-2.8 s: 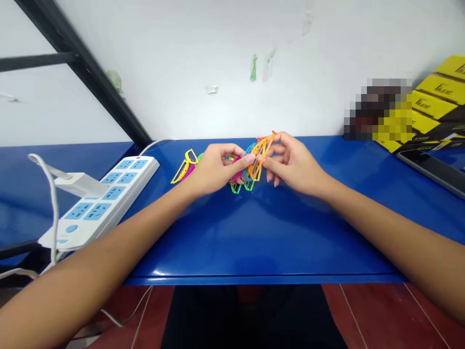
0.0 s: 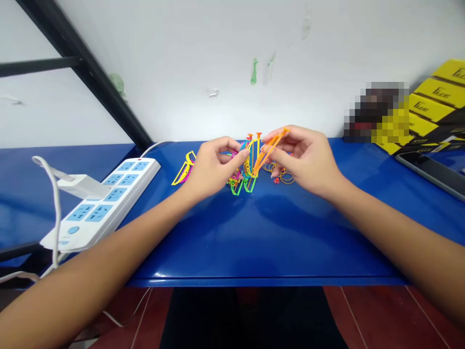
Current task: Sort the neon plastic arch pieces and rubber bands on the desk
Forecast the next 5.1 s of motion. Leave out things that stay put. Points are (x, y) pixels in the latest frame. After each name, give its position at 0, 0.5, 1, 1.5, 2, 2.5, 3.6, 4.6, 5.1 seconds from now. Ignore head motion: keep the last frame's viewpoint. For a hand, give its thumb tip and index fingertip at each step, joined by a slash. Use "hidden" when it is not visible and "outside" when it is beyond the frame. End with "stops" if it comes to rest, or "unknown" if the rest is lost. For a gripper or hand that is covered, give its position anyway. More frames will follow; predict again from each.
orange plastic arch: (268, 152) (268, 156) (267, 159) (265, 163) (266, 171) (245, 148) (253, 148) (262, 177) (259, 203)
yellow plastic arch: (253, 157) (253, 174) (258, 184) (253, 191) (245, 194) (242, 183) (249, 180) (243, 151) (251, 161)
blue plastic arch: (244, 150) (244, 177) (247, 186) (242, 193) (234, 195) (231, 185) hidden (229, 147) (239, 155)
magenta plastic arch: (237, 167) (238, 174) (239, 182) hidden hidden hidden hidden (224, 145) (233, 155)
left hand: (255, 152)/(243, 158) (252, 161)/(256, 163) (264, 165)/(259, 177) (267, 174)/(258, 182) (261, 181)/(252, 186) (258, 163)/(248, 174) (265, 161)/(253, 173) (244, 146)/(240, 143) (260, 161)/(240, 146)
right hand: (259, 151)/(263, 145) (257, 153)/(256, 150) (257, 158)/(254, 155) (265, 154)/(270, 155) (275, 179)/(278, 171) (260, 169)/(293, 173) (263, 145)/(267, 161) (252, 169)/(265, 179) (256, 164)/(259, 153)

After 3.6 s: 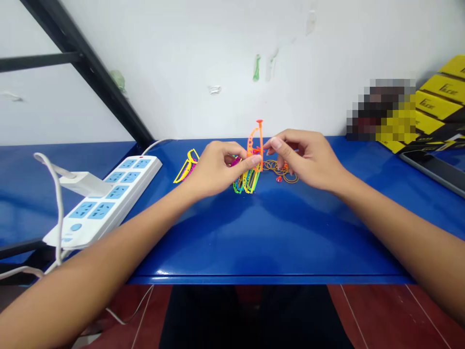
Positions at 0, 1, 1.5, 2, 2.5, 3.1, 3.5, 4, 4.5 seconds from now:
orange plastic arch: (256, 146) (265, 175) (261, 202) stops
yellow plastic arch: (251, 178) (245, 149) (253, 160) (261, 163) (263, 174) (262, 172) (258, 175) (258, 166) (259, 171)
blue plastic arch: hidden (230, 145) (241, 153) (249, 157) (248, 157) (249, 158) (246, 158) (244, 151) (248, 153)
magenta plastic arch: hidden (225, 144) (235, 153) (241, 152) stops
left hand: (267, 160)/(254, 171) (246, 144)/(242, 141) (262, 159)/(242, 144) (267, 161)/(251, 142) (268, 162)/(256, 154) (267, 159)/(252, 160) (271, 160)/(256, 158) (271, 160)/(258, 167) (273, 164)/(263, 170)
right hand: (266, 143)/(269, 159) (254, 168)/(267, 178) (258, 162)/(261, 151) (253, 159)/(265, 156) (255, 155)/(261, 156) (252, 158)/(268, 156) (249, 162)/(267, 161) (264, 136)/(267, 158) (253, 162)/(262, 159)

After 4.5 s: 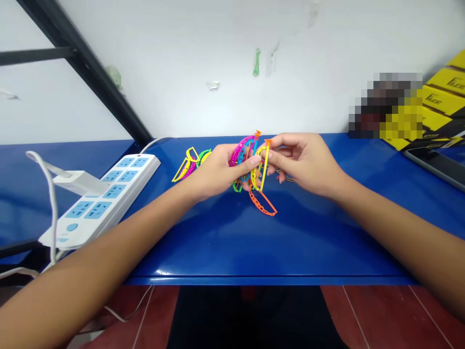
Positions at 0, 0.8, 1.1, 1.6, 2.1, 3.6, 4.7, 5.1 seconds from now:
yellow plastic arch: (259, 169) (252, 175) (248, 173) (234, 134) (239, 140) (261, 184) (250, 171) (212, 122)
blue plastic arch: (248, 150) (248, 157) (246, 153) (217, 130) (222, 130) (233, 150) (238, 152) (194, 114)
magenta plastic arch: (239, 150) (241, 152) (240, 148) (209, 128) (215, 128) hidden (228, 148) (184, 115)
thin tan rubber band: hidden (270, 144) (273, 141) (260, 155) (269, 172) hidden hidden hidden
left hand: (274, 161)/(263, 169) (273, 172)/(264, 171) (270, 168)/(263, 167) (233, 129)/(227, 137) (239, 131)/(231, 138) (247, 125)/(244, 143) (271, 170)/(245, 170) (223, 117)/(211, 129)
right hand: (253, 159)/(262, 157) (262, 143)/(273, 146) (267, 143)/(279, 144) (272, 166)/(277, 165) (276, 177)/(284, 178) (251, 180)/(261, 170) (261, 147)/(268, 155) (286, 120)/(292, 122)

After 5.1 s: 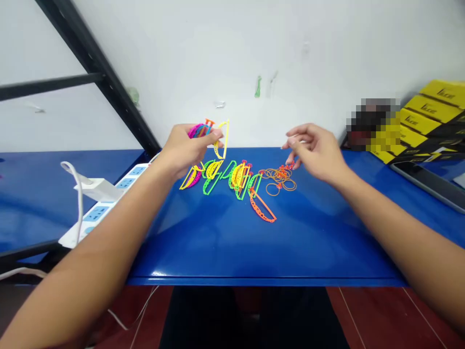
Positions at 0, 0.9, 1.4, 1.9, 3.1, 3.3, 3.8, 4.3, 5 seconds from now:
orange plastic arch: (262, 207) (262, 207) (262, 205) (258, 174) (246, 176) stops
yellow plastic arch: (222, 140) (212, 165) (214, 157) stops
blue plastic arch: (205, 130) hidden hidden hidden (213, 152) (210, 149) (250, 160) (253, 165) (247, 152)
magenta plastic arch: (196, 131) (205, 142) (236, 161) (238, 168) (212, 149) (208, 148) (237, 159) (241, 167) (226, 150)
left hand: (230, 133)/(218, 143) (221, 149)/(210, 156) (255, 159)/(246, 176) (265, 170)/(250, 181) (224, 151)/(212, 160) (216, 154)/(207, 159) (248, 155)/(242, 174) (261, 166)/(250, 179) (249, 151)/(244, 158)
right hand: (285, 136)/(290, 137) (276, 166)/(275, 170) (253, 191)/(266, 191) (256, 170)/(264, 173) (277, 162)/(275, 165) (277, 163)/(276, 167) (269, 166)/(263, 158) (267, 169)/(265, 171) (280, 155)/(277, 154)

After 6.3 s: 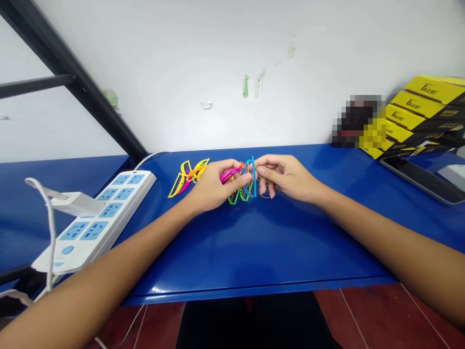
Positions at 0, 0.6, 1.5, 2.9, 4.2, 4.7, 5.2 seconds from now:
blue plastic arch: (251, 176) (252, 187) (230, 156) (268, 162) hidden hidden hidden
magenta plastic arch: (230, 174) (230, 172) (208, 154) (235, 157) (244, 196) (242, 193) (236, 174)
left hand: (259, 177)/(242, 182) (261, 183)/(244, 188) (231, 148)/(223, 161) (238, 153)/(244, 166) (263, 188)/(253, 193) (261, 186)/(244, 201) (248, 162)/(242, 175)
right hand: (251, 171)/(249, 174) (250, 173)/(257, 173) (271, 172)/(274, 173) (272, 166)/(268, 161) (251, 177)/(253, 176) (253, 165)/(262, 167) (264, 176)/(272, 181)

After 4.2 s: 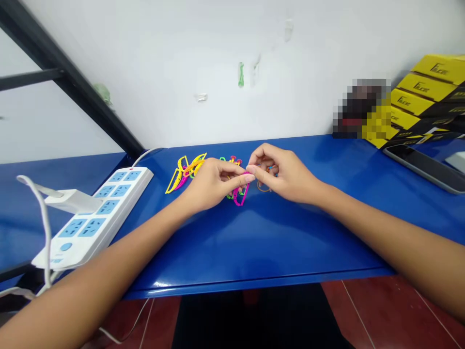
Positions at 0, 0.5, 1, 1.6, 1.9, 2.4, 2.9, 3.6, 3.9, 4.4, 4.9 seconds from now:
magenta plastic arch: (241, 190) (238, 187) (232, 168) (244, 182) (245, 181) (277, 178) (297, 186) hidden hidden hidden hidden
left hand: (260, 181)/(251, 187) (258, 178)/(241, 195) (245, 155)/(240, 169) (258, 173)/(248, 187) (260, 176)/(247, 184) (243, 162)/(238, 169) (245, 176)/(232, 169) (243, 169)/(235, 169) (233, 168)/(224, 164) (241, 173)/(228, 173) (244, 172)/(235, 170)
right hand: (248, 170)/(250, 170) (248, 157)/(260, 160) (262, 170)/(271, 174) (244, 171)/(249, 173) (244, 167)/(252, 172) (269, 162)/(278, 167) (272, 165)/(280, 169) (253, 183)/(258, 185) (256, 182)/(261, 185) stops

